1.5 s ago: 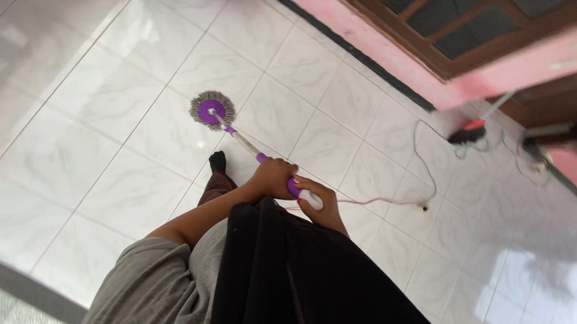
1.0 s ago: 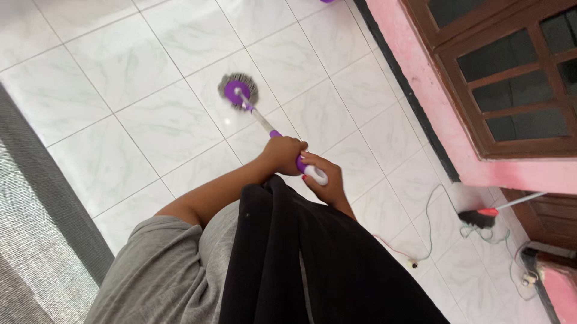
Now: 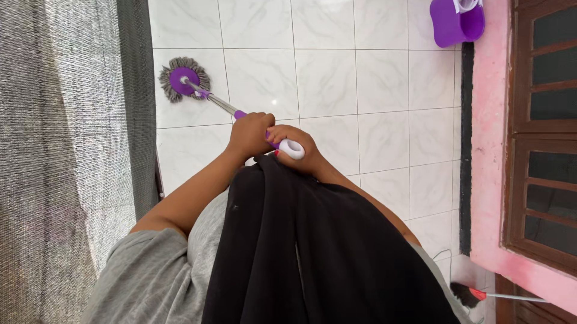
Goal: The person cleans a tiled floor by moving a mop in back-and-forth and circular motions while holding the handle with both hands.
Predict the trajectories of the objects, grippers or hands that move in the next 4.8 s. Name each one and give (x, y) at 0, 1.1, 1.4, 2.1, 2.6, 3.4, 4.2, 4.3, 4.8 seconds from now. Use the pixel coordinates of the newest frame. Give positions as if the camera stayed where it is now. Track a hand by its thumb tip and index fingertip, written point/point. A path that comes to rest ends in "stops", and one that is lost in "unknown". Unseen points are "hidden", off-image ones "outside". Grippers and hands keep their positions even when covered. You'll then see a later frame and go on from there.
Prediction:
purple spin mop: (219, 103) (327, 149) (321, 125) (333, 118) (355, 143) (369, 139) (292, 106) (287, 93) (246, 109)
left hand: (275, 142)/(270, 129) (339, 199)/(342, 189) (311, 179)/(319, 167) (322, 165)/(328, 156) (338, 185)/(347, 174) (364, 205)/(368, 191) (320, 167)/(319, 154) (305, 158)/(304, 147) (294, 153)/(291, 138)
right hand: (279, 153)/(276, 143) (334, 221)/(340, 211) (302, 199)/(309, 189) (307, 183)/(317, 176) (328, 188)/(337, 183) (367, 219)/(377, 202) (318, 176)/(323, 159) (297, 172)/(302, 156) (295, 154)/(294, 140)

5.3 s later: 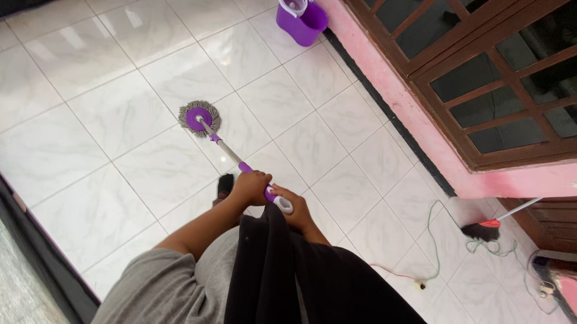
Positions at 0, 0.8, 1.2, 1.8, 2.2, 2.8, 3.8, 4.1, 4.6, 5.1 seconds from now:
purple spin mop: (228, 151) (171, 166) (131, 184) (149, 160) (152, 137) (211, 160) (271, 148) (275, 153) (245, 127) (191, 139)
left hand: (270, 196)/(266, 185) (223, 202)/(219, 192) (185, 209)/(182, 202) (189, 190)/(188, 180) (191, 178)/(189, 167) (219, 202)/(221, 188) (293, 196)/(295, 180) (298, 199)/(300, 183) (276, 165)/(273, 152) (253, 162)/(248, 154)
right hand: (272, 203)/(270, 187) (226, 210)/(222, 196) (178, 224)/(173, 217) (168, 213)/(164, 201) (178, 198)/(175, 189) (206, 227)/(205, 221) (291, 211)/(291, 200) (296, 213)/(297, 204) (274, 189)/(272, 173) (255, 175)/(247, 162)

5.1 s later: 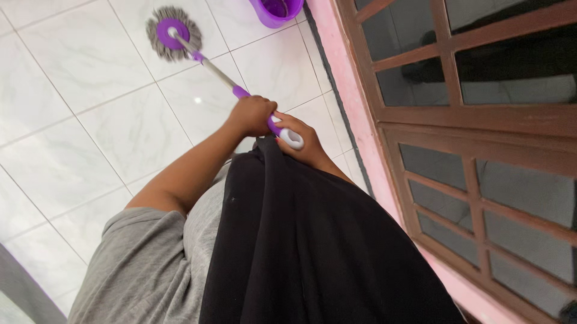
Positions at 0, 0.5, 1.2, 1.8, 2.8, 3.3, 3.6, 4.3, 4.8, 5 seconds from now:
purple spin mop: (219, 74) (210, 103) (201, 111) (200, 137) (173, 127) (154, 141) (121, 146) (134, 125) (209, 109) (252, 85)
left hand: (272, 127)/(269, 117) (283, 127)/(276, 121) (272, 120)/(261, 112) (268, 125)/(259, 121) (234, 104)/(224, 101) (213, 113)/(205, 111) (192, 125)/(178, 120) (198, 149)/(184, 136) (251, 140)/(245, 127) (274, 128)/(276, 115)
right hand: (278, 140)/(276, 123) (299, 137)/(290, 123) (289, 131)/(277, 116) (289, 151)/(275, 136) (266, 121)/(236, 124) (227, 150)/(214, 149) (212, 167)/(196, 168) (199, 193)/(188, 192) (246, 184)/(245, 173) (269, 158)/(270, 148)

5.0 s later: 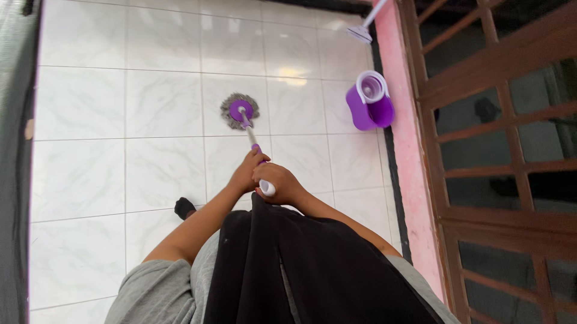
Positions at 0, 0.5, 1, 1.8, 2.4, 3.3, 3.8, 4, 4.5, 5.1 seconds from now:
purple spin mop: (252, 135) (307, 152) (320, 135) (331, 109) (314, 117) (331, 166) (326, 167) (338, 162) (333, 158) (325, 189)
left hand: (269, 176)/(271, 164) (321, 203)/(325, 191) (321, 183)/(326, 169) (347, 151)/(349, 144) (347, 147)/(343, 141) (364, 177)/(359, 171) (363, 169)/(357, 163) (372, 155)/(367, 152) (376, 138)/(368, 138) (362, 173)/(353, 172)
right hand: (256, 190)/(256, 180) (325, 210)/(327, 200) (320, 190)/(324, 179) (353, 168)/(354, 151) (367, 160)/(356, 146) (403, 192)/(389, 177) (399, 181)/(387, 174) (415, 166)/(401, 160) (423, 150)/(410, 148) (392, 189)/(379, 190)

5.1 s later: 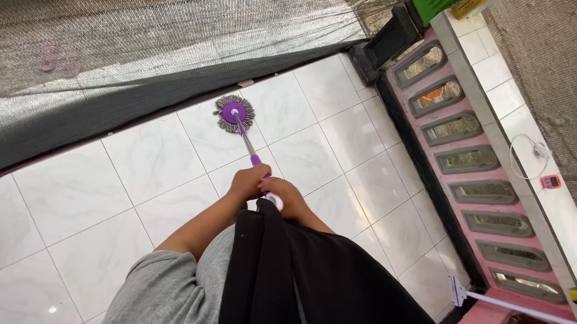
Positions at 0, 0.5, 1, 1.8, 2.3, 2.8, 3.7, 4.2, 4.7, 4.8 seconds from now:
purple spin mop: (248, 144) (224, 130) (220, 124) (262, 143) (280, 150) (276, 188) (281, 189) (285, 197) (306, 204) (310, 206)
left hand: (269, 185)/(267, 176) (253, 174)/(252, 167) (224, 180)/(231, 172) (227, 189)/(244, 187) (238, 178)/(250, 177) (239, 214)/(250, 216) (243, 205)/(252, 206) (246, 234)/(256, 236) (268, 239)/(274, 235) (272, 239)/(278, 237)
right hand: (265, 202)/(261, 187) (245, 186)/(247, 172) (213, 179)/(223, 169) (234, 180)/(247, 176) (239, 165)/(252, 164) (249, 196)/(259, 198) (248, 189)/(259, 191) (251, 215)/(262, 222) (268, 235)/(281, 238) (272, 236)/(287, 234)

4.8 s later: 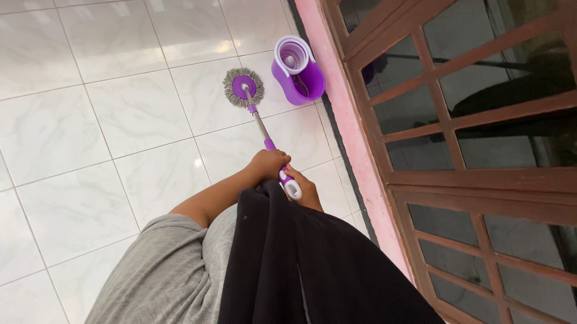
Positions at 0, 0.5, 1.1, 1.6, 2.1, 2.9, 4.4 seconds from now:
purple spin mop: (261, 126) (234, 122) (202, 136) (193, 136) (164, 154) (88, 175) (137, 162)
left hand: (287, 174)/(287, 165) (279, 151)/(274, 144) (254, 156)/(246, 149) (252, 169)/(247, 160) (229, 178)/(221, 172) (167, 185)/(158, 180) (179, 192)/(178, 179)
right hand: (283, 186)/(286, 168) (283, 166)/(278, 146) (255, 170)/(246, 152) (253, 182)/(253, 162) (236, 189)/(228, 180) (164, 201)/(155, 195) (149, 223)/(149, 210)

